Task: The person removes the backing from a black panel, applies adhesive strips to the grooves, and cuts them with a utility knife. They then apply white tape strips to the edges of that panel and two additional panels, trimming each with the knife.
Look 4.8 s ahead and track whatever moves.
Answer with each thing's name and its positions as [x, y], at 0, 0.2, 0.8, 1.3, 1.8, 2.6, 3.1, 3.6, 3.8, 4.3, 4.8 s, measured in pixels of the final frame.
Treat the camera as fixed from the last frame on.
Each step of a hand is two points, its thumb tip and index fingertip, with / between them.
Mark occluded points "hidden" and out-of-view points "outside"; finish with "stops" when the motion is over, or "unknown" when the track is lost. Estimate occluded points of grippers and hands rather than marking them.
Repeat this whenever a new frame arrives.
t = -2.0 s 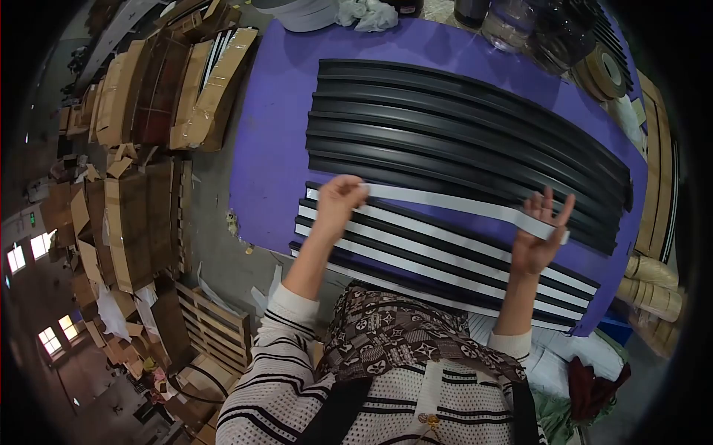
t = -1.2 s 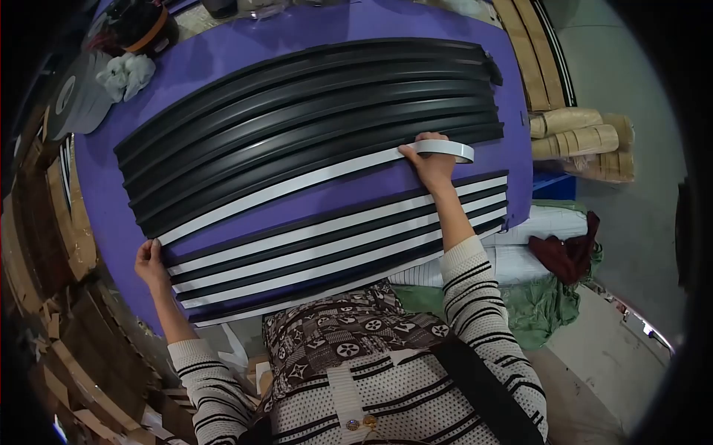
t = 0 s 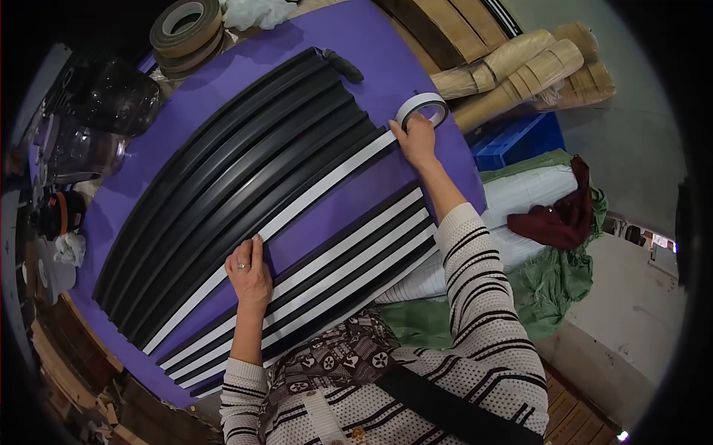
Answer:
white tape roll: [422, 111] [416, 105] [437, 116] [437, 116] [437, 116] [446, 103] [320, 188] [154, 316] [151, 329] [254, 212] [250, 216]
black utility knife: [343, 66] [343, 66] [353, 61] [400, 149] [394, 113] [336, 59] stops
long black plastic panel: [261, 233] [261, 233] [261, 233] [261, 233] [261, 233] [261, 233] [254, 244] [280, 269] stops
left hand: [255, 259]/[258, 237] [255, 260]/[257, 237] [269, 243]/[268, 225] [323, 196]/[333, 178] [321, 199]/[331, 179] [321, 199]/[332, 177] [190, 286]/[186, 287] [186, 312]/[186, 296] [176, 321]/[177, 313] [133, 347]/[134, 346] [137, 341]/[138, 339]
right hand: [390, 125]/[402, 121] [389, 126]/[405, 115] [347, 72]/[358, 55] [403, 157]/[410, 141] [392, 123]/[399, 97] [435, 88]/[429, 85] [315, 205]/[304, 190] [163, 298]/[159, 255] [158, 309]/[156, 258] [263, 197]/[262, 178] [253, 212]/[262, 199]

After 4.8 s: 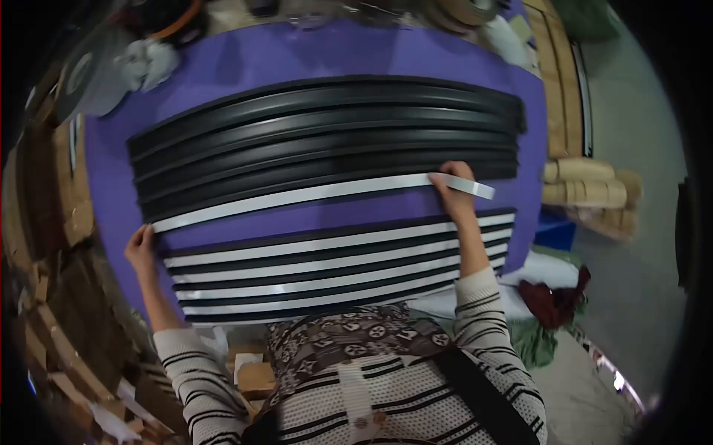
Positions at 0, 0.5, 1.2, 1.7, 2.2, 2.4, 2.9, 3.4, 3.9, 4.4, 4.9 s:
white tape roll: [468, 187] [473, 192] [565, 187] [553, 169] [574, 173] [574, 173] [574, 173] [574, 173] [557, 173] [515, 178] [444, 210]
black utility knife: [520, 116] [520, 116] [520, 116] [520, 116] [520, 111] [544, 166] [513, 183] [513, 87] [522, 95] stops
long black plastic panel: [332, 186] [332, 186] [332, 186] [332, 186] [332, 186] [332, 186] [332, 186] [332, 186] [332, 186] [333, 175] [332, 206]
left hand: [149, 227]/[148, 225] [146, 227]/[140, 234] [419, 191]/[441, 176] [414, 190]/[442, 177] [477, 182]/[490, 173] [477, 181]/[493, 172] [474, 183]/[490, 175] [478, 181]/[491, 173] [475, 180]/[493, 173] [381, 165]/[378, 161] [344, 203]/[346, 192]
right hand: [431, 177]/[444, 173] [427, 176]/[444, 171] [542, 170]/[538, 172] [520, 162]/[527, 164] [524, 111]/[528, 108] [553, 167]/[554, 160] [515, 189]/[519, 186] [511, 95]/[520, 81] [533, 156]/[533, 158] [479, 178]/[480, 161] [415, 175]/[401, 141]

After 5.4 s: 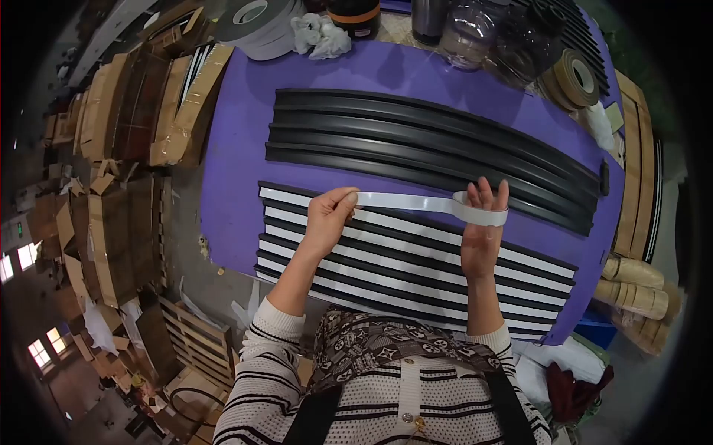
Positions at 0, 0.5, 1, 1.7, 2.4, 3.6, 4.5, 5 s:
white tape roll: [480, 210] [492, 216] [401, 206] [365, 171] [364, 163] [364, 163] [364, 163] [374, 237]
black utility knife: [604, 178] [604, 178] [604, 178] [604, 178] [604, 178] hidden [356, 195] [405, 274]
left hand: [353, 194]/[360, 191] [359, 196]/[363, 197] [283, 181]/[285, 180] [271, 151]/[269, 151] [331, 176]/[340, 161] [332, 181]/[339, 169] [324, 173]/[335, 160] [320, 174]/[338, 162]
right hand: [499, 213]/[502, 181] [508, 219]/[505, 192] [367, 199]/[375, 191] [345, 162]/[350, 158] [353, 242]/[352, 218] unknown

